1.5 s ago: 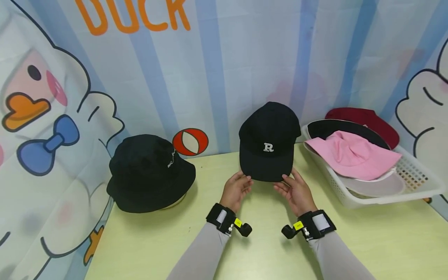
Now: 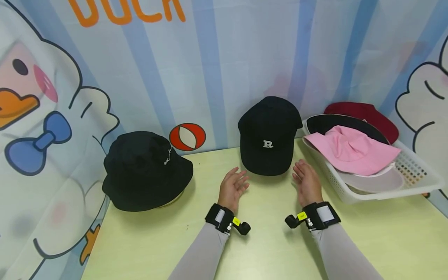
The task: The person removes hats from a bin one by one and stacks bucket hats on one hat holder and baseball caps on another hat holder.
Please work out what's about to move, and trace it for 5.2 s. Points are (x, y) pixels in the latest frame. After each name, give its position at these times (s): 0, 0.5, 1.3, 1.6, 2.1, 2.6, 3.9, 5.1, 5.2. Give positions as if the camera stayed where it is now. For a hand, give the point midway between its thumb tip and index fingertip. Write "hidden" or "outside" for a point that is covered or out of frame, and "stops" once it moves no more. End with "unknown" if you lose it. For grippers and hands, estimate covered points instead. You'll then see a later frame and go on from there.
pink bucket hat: (352, 150) (352, 150) (352, 150) (356, 150) (355, 150) (356, 150) (359, 145) (351, 140) (352, 140)
left hand: (237, 168) (239, 168) (246, 172) (249, 172) (251, 173) (252, 174) (254, 176) (262, 178) (264, 179)
right hand: (293, 159) (294, 153) (309, 144) (314, 143) (317, 145) (319, 146) (342, 142) (367, 144) (370, 145)

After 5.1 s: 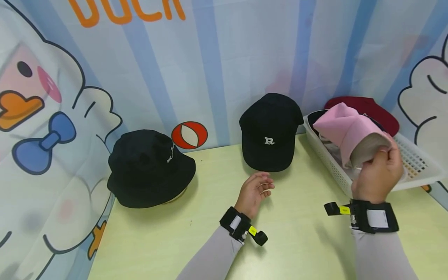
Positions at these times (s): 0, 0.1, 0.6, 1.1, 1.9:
pink bucket hat: (352, 134) (353, 134) (354, 136) (354, 136) (305, 163)
left hand: (264, 174) (266, 174) (276, 176) (287, 179) (288, 182)
right hand: (368, 137) (371, 138) (378, 142) (380, 143) (340, 155)

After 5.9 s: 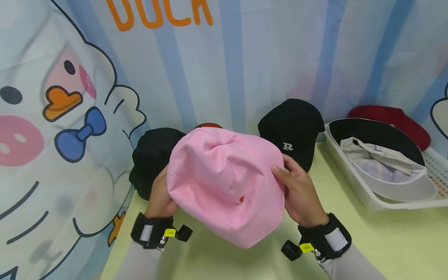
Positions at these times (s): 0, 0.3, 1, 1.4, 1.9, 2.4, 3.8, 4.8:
pink bucket hat: (225, 183) (220, 177) (207, 160) (194, 151) (175, 143) (164, 136) (164, 150) (169, 163)
left hand: (191, 174) (174, 157) (155, 149) (147, 145) (130, 137) (121, 137) (133, 154) (139, 165)
right hand: (267, 159) (262, 155) (254, 142) (240, 133) (223, 127) (215, 121) (204, 142) (207, 153)

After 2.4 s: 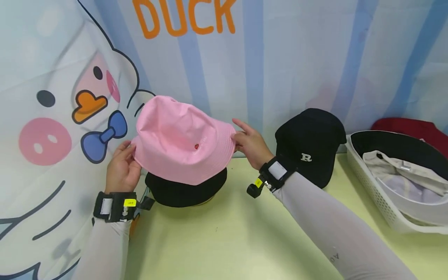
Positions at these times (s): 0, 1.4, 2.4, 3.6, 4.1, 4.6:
pink bucket hat: (182, 141) (181, 154) (185, 167) stops
left hand: (140, 140) (150, 157) (155, 167) (158, 170) (160, 179) (163, 187)
right hand: (231, 127) (220, 148) (221, 158) (219, 163) (225, 167) (230, 172)

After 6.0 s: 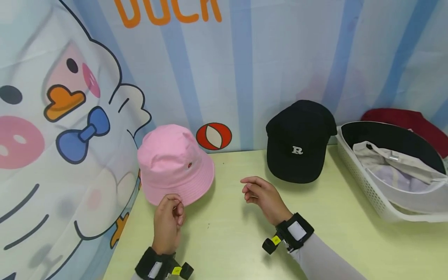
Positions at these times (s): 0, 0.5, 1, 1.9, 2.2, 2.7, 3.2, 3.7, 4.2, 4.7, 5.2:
left hand: (181, 196) (208, 186) (229, 181) (255, 179) (257, 176) (259, 176) stops
right hand: (242, 180) (252, 180) (269, 176) (327, 172) (349, 173) (373, 174) (375, 181) (374, 187) (379, 182) (383, 182) (393, 176)

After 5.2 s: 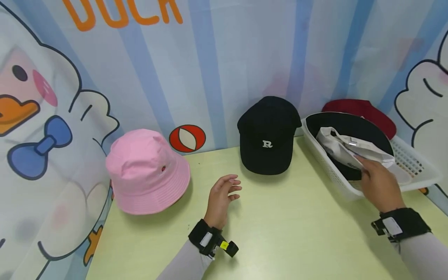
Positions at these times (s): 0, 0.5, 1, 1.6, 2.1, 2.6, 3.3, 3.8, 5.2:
white Colorado baseball cap: (355, 150) (350, 144) (344, 135) (341, 130) (338, 136) (327, 143) (303, 164) (284, 178) (278, 178)
left hand: (234, 175) (235, 177) (235, 177) (236, 179) (239, 181) (244, 183) (258, 191) (270, 203) (256, 194)
right hand: (350, 161) (356, 154) (359, 149) (362, 151) (361, 162) (352, 170) (331, 181) (314, 188) (306, 194)

